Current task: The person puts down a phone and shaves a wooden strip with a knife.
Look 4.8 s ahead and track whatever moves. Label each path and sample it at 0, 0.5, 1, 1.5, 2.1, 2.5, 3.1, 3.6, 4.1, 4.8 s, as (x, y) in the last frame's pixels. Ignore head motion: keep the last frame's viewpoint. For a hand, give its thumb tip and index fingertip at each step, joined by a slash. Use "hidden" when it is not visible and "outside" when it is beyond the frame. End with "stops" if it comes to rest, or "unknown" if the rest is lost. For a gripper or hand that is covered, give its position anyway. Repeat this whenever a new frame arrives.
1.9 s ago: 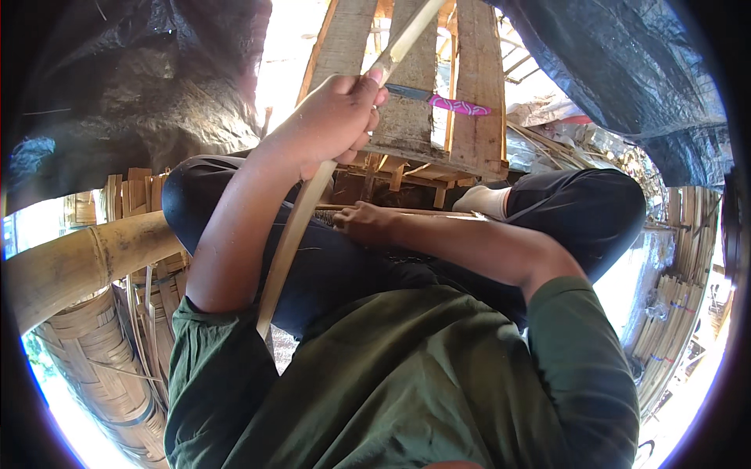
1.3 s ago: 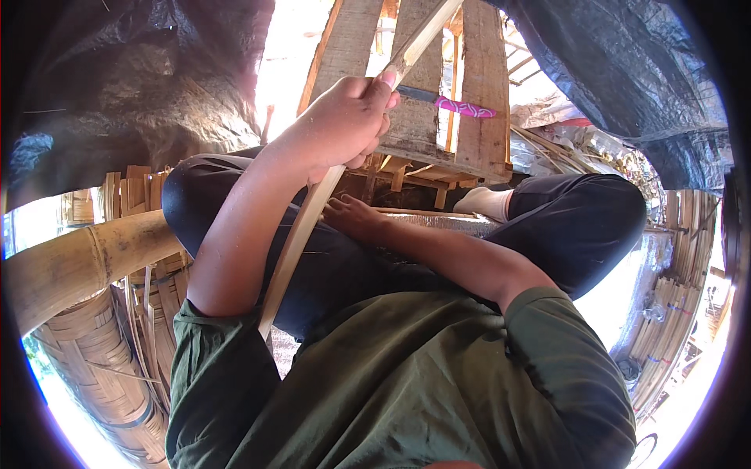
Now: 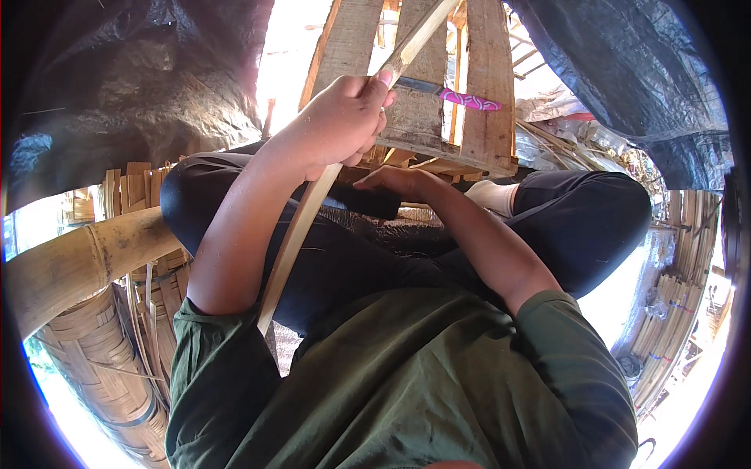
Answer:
long bamboo strip: (345, 148) (340, 145) (336, 144) (331, 143) (334, 142) (333, 146) (329, 131) (337, 137) (339, 139) (351, 138)
knife with pink handle: (445, 94) (445, 94) (445, 94) (445, 94) (445, 94) (445, 94) (445, 94) (431, 85) (429, 86) (512, 21)
right hand: (353, 185)/(355, 200) (351, 174)/(349, 192) (352, 167)/(345, 191) (352, 167)/(343, 189) (338, 188)/(343, 200) (325, 214)/(317, 197) (377, 224)/(379, 214) (440, 101)/(439, 80) (438, 91)/(435, 82) (516, 28)/(519, 30)

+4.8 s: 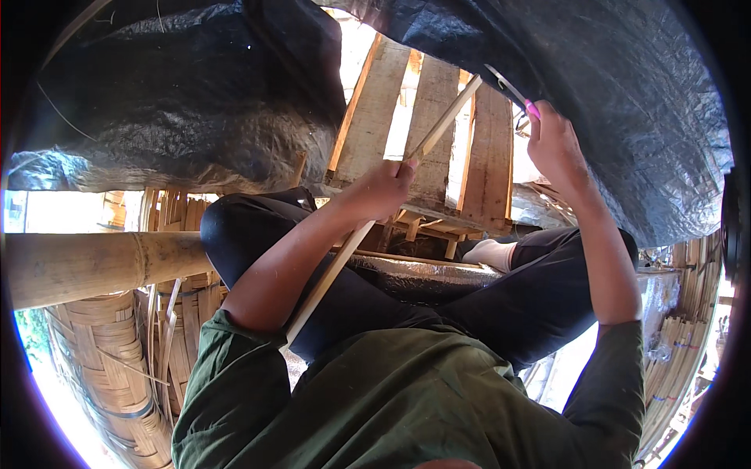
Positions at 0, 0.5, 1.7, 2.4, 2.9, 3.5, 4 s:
long bamboo strip: (380, 205) (410, 212) (425, 210) (473, 202) (454, 192) (458, 200) (436, 205)
knife with pink handle: (527, 106) (485, 133) (512, 125) (548, 120) (527, 122) (534, 113) (495, 150)
left hand: (417, 163)/(410, 188) (445, 176)/(434, 205) (455, 180)/(443, 207) (479, 193)/(476, 222) (454, 178)/(462, 215) (457, 182)/(452, 216) (441, 183)/(433, 214)
right hand: (529, 114)/(532, 114) (490, 148)/(490, 141) (506, 134)/(516, 156) (532, 130)/(518, 123) (527, 130)/(521, 142) (535, 113)/(540, 139) (506, 144)/(512, 174)

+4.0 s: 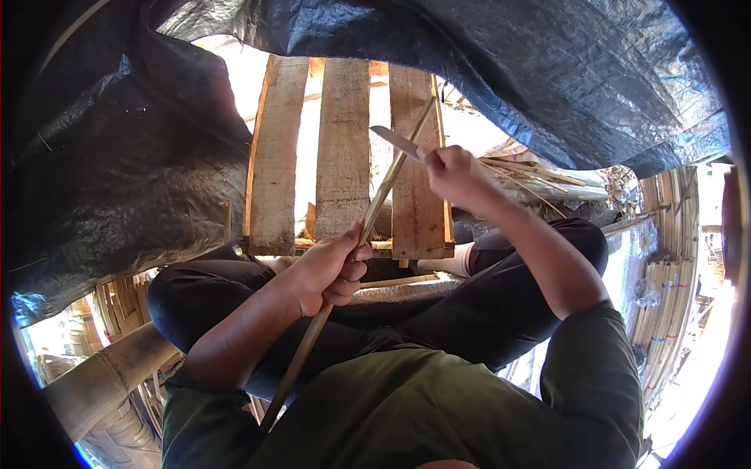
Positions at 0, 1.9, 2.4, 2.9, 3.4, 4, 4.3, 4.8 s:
long bamboo strip: (356, 244) hidden (361, 239) (370, 239) (353, 248) (349, 258) stops
knife with pink handle: (417, 152) (409, 159) (399, 175) (424, 146) (447, 128) (432, 142) (418, 159) (416, 162)
right hand: (427, 144)/(442, 173) (414, 148)/(434, 181) (404, 167)/(425, 200) (406, 157)/(426, 178) (453, 132)/(460, 148) (442, 137)/(449, 161) (430, 149)/(439, 175) (426, 152)/(439, 177)

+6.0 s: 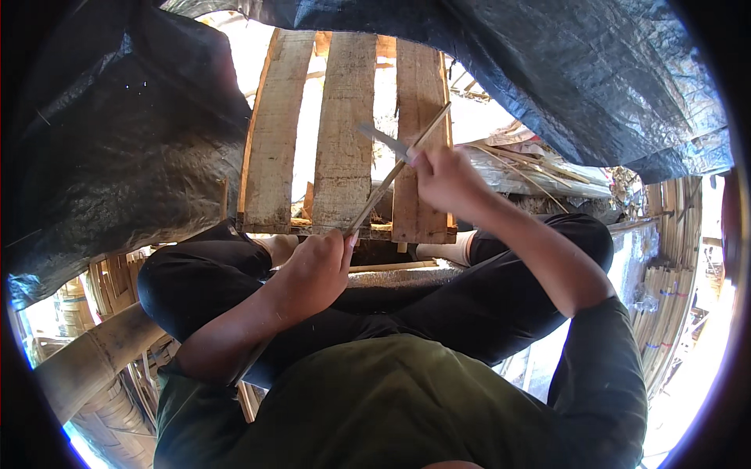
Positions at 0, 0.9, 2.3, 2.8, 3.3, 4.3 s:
knife with pink handle: (405, 151) (443, 118) (424, 144) (436, 122) (436, 120) (409, 155)
right hand: (423, 145)/(437, 171) (437, 121)/(454, 147) (422, 145)/(435, 166) (433, 128)/(443, 154) (427, 132)/(437, 161) (407, 175)/(422, 199)

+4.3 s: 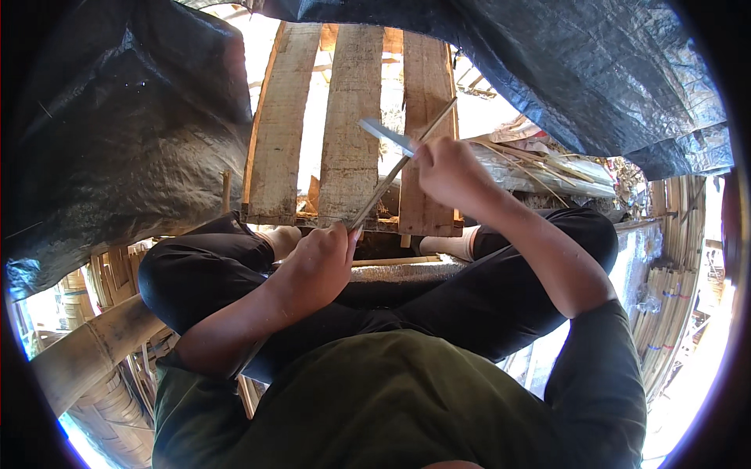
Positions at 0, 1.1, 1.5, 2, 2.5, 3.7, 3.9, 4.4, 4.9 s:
long bamboo strip: (350, 232) (369, 201) (327, 184) (327, 179) (326, 181) (348, 224) (358, 222) stops
knife with pink handle: (408, 147) (447, 96) (464, 147) (446, 99) (428, 108) (480, 84) (464, 105) (431, 137) (423, 138)
left hand: (355, 242)/(340, 242) (353, 230)/(340, 243) (321, 201)/(319, 221) (324, 196)/(320, 217) (323, 195)/(319, 217) (355, 239)/(337, 244) (358, 240)/(342, 244) stops
right hand: (406, 166)/(422, 192) (452, 110)/(444, 89) (471, 154)/(465, 159) (444, 111)/(454, 116) (441, 129)/(444, 122) (487, 89)/(494, 105) (465, 101)/(478, 123) (438, 131)/(451, 149) (432, 139)/(448, 160)

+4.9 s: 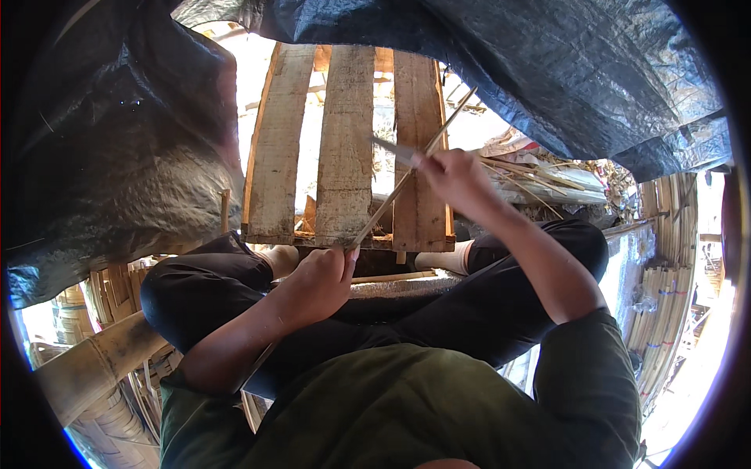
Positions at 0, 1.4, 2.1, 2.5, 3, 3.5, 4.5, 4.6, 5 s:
long bamboo strip: (356, 242) (349, 237) (349, 237) (350, 237) (352, 233) (354, 230) (342, 213) (342, 216) (350, 206)
knife with pink handle: (413, 157) (417, 162) (418, 149) (404, 165) (417, 145) (395, 169) (428, 120) (438, 116) (451, 122)
left hand: (352, 259)/(340, 262) (349, 253)/(336, 258) (348, 257)/(333, 263) (351, 254)/(333, 264) (351, 253)/(334, 265) (350, 253)/(332, 261) (343, 221)/(330, 243) (345, 221)/(327, 235) (355, 215)/(336, 221)
right hand: (422, 158)/(437, 178) (426, 161)/(435, 177) (417, 167)/(431, 192) (410, 162)/(428, 189) (409, 167)/(421, 190) (407, 182)/(416, 153) (439, 126)/(437, 122) (445, 121)/(445, 119) (449, 120)/(459, 138)

